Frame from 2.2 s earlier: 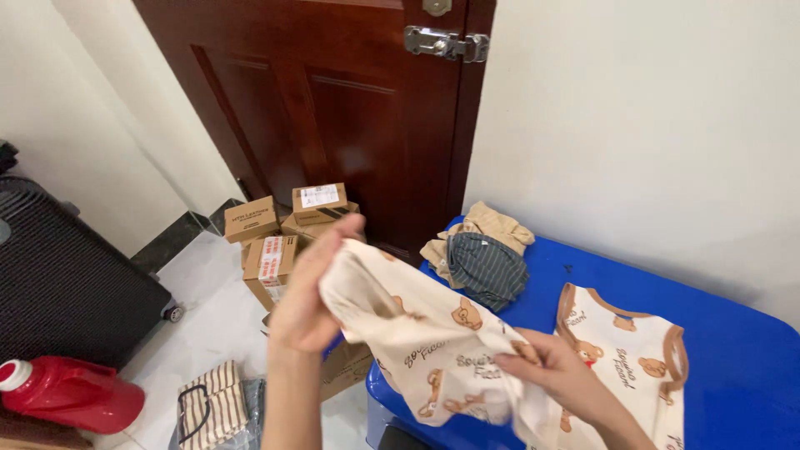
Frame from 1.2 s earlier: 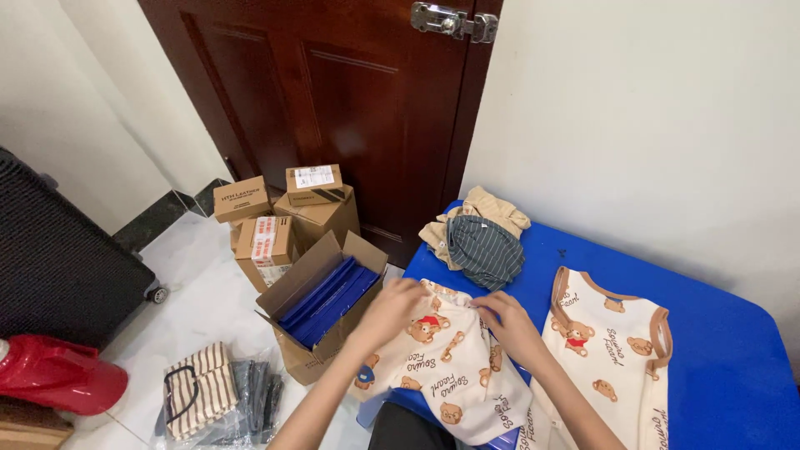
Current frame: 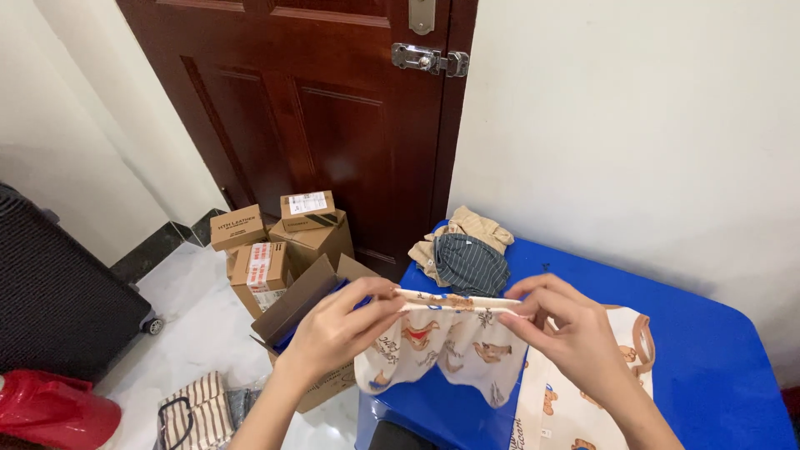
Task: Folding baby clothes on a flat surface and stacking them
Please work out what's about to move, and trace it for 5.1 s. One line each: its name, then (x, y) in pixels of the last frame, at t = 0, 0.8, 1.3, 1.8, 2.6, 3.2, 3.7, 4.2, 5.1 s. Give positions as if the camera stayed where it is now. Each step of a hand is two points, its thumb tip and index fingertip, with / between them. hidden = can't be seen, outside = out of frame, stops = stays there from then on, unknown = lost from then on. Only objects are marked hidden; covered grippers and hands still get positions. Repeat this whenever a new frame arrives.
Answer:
cream teddy-bear print baby shorts: (446, 340) (452, 338) (448, 375) (454, 365) (449, 360) (448, 363) (450, 362) (456, 363) (452, 358)
left hand: (397, 313)/(394, 306) (385, 296)/(390, 290) (414, 291)/(422, 279) (426, 292)/(432, 282) (480, 349)/(488, 339) (481, 340)/(500, 326) (488, 330)/(510, 316) (503, 320)/(511, 310) (461, 333)/(462, 327)
right hand: (506, 318)/(517, 330) (517, 335)/(519, 323) (505, 321)/(504, 318) (500, 317)/(508, 307) (520, 436)/(512, 426) outside outside/(539, 449) outside (455, 436)/(449, 420)

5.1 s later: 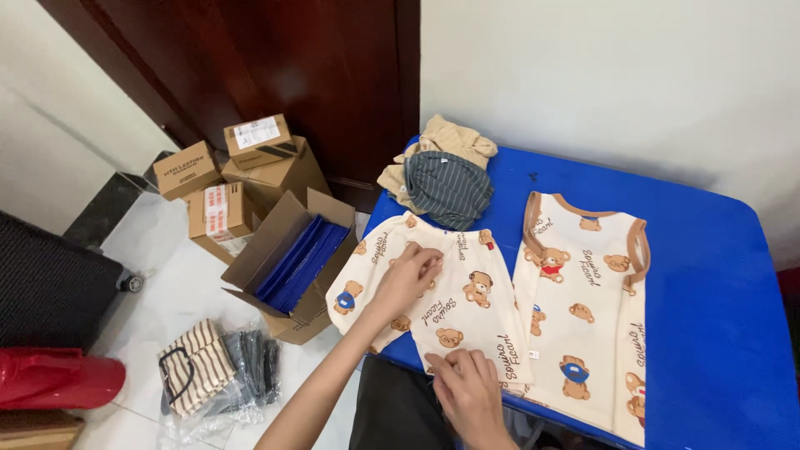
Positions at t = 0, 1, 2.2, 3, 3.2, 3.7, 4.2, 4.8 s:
cream teddy-bear print baby shorts: (431, 294) (428, 291) (418, 299) (477, 303) (476, 304) (485, 309) (481, 312) (479, 313)
left hand: (439, 265)/(441, 258) (393, 260)/(396, 246) (338, 308)/(324, 291) (513, 369)/(533, 357) (512, 370)/(533, 360) (479, 300)/(487, 293) (479, 259)/(501, 240) (494, 258)/(506, 232)
right hand: (439, 373)/(431, 359) (444, 366)/(446, 358) (402, 221)/(400, 218) (494, 236)/(498, 237) (491, 245)/(494, 243) (549, 322)/(543, 313) (531, 380)/(531, 374) (521, 389)/(526, 379)

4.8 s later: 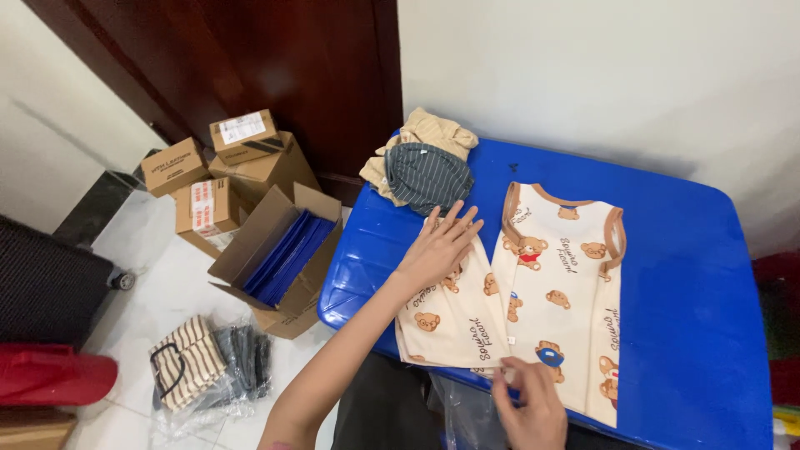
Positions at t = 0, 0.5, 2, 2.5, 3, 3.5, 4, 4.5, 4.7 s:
cream teddy-bear print baby shorts: (455, 300) (449, 299) (450, 297) (450, 294) (445, 296) (446, 275) (448, 266) (443, 265) (439, 264)
left hand: (472, 247)/(483, 221) (464, 264)/(469, 224) (406, 356)/(418, 340) (410, 344)/(418, 330) (403, 341)/(413, 328) (403, 250)/(407, 259) (409, 237)/(399, 248) (406, 243)/(394, 231) (394, 274)/(384, 270)
right hand: (494, 373)/(499, 363) (414, 351)/(411, 347) (505, 379)/(489, 355) (500, 377)/(493, 348) (510, 363)/(500, 347) (495, 257)/(494, 260) (490, 247)/(493, 250) (491, 253)/(497, 249) (498, 287)/(499, 288)

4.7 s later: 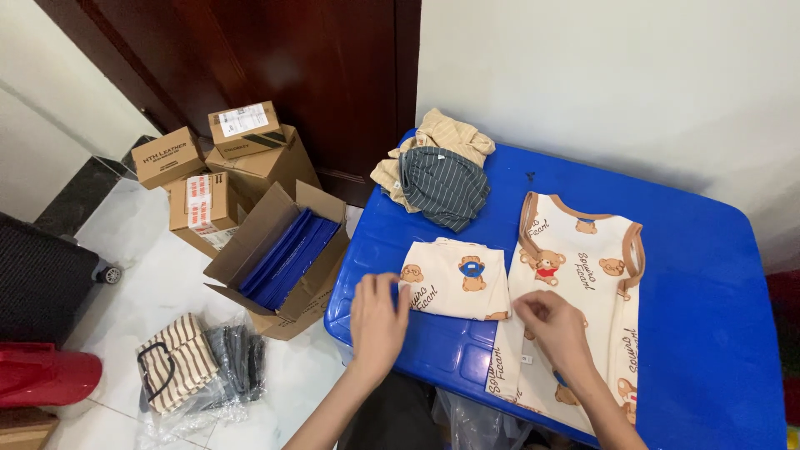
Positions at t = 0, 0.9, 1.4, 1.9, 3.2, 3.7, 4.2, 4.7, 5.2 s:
cream teddy-bear print baby shorts: (455, 279) (456, 279) (456, 279) (454, 280) (454, 279) (455, 281) (451, 281) (455, 288) (444, 319)
left hand: (408, 288)/(397, 282) (407, 288)/(400, 298) (405, 289)/(399, 294) (404, 287)/(399, 292) (460, 293)/(471, 264) (473, 302)/(479, 275) (425, 314)/(427, 301) (414, 275)/(420, 276) (409, 280)/(413, 276)
right hand: (516, 304)/(516, 305) (513, 316)/(512, 317) (515, 317)/(514, 320) (512, 317)/(514, 321) (507, 302)/(512, 301) (511, 305)/(515, 300) (494, 323)/(493, 309) (508, 280)/(498, 279) (481, 279)/(479, 276)

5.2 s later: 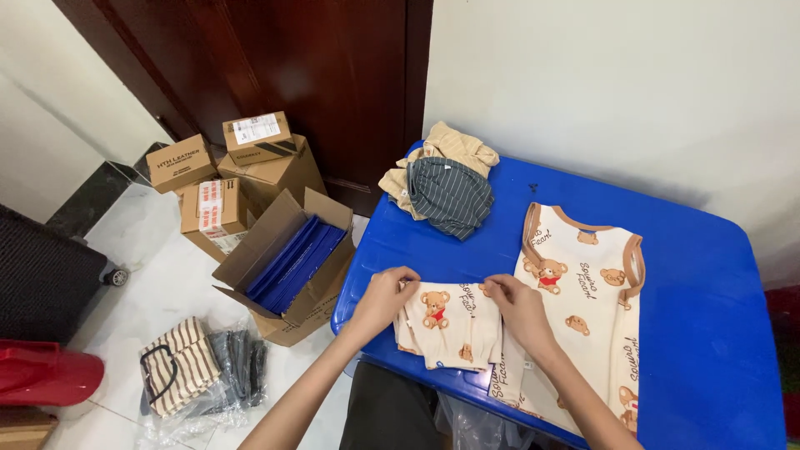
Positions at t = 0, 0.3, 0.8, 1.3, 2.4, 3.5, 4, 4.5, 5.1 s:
cream teddy-bear print baby shorts: (449, 323) (447, 324) (446, 321) (445, 317) (541, 293) (583, 263) stops
left hand: (415, 283)/(419, 280) (407, 298)/(407, 287) (412, 349)/(414, 346) (411, 349)/(415, 347) (500, 251)/(492, 249) (546, 218)/(535, 214) (541, 260)/(540, 255) (512, 393)/(514, 385) (500, 401)/(512, 392)
right hand: (485, 284)/(483, 281) (489, 311)/(492, 293) (446, 376)/(435, 354) (440, 368)/(433, 342) (602, 276)/(606, 273) (639, 250)/(642, 245) (663, 286)/(654, 280) (637, 449)/(632, 429) outside/(621, 441)

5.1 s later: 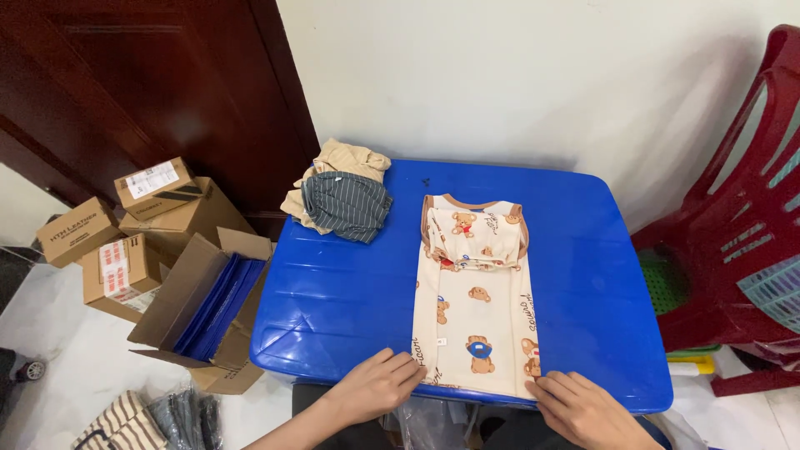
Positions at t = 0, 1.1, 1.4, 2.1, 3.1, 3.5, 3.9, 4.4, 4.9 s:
cream teddy-bear print tank top with brown trim: (476, 292) (475, 294) (480, 278) (475, 244) stops
left hand: (413, 379)/(423, 367) (420, 370)/(424, 365) (430, 278)/(438, 279) (429, 200)/(431, 189) (425, 207)/(418, 190) (447, 230)/(448, 208) (467, 241)/(466, 219) (458, 232)/(448, 207) (430, 235)/(414, 221)
right hand: (535, 407)/(527, 384) (538, 388)/(532, 383) (555, 302)/(548, 307) (516, 213)/(520, 212) (463, 224)/(470, 205) (452, 232)/(456, 213) (476, 229)/(482, 212) (490, 230)/(500, 212) (470, 250)/(473, 227)

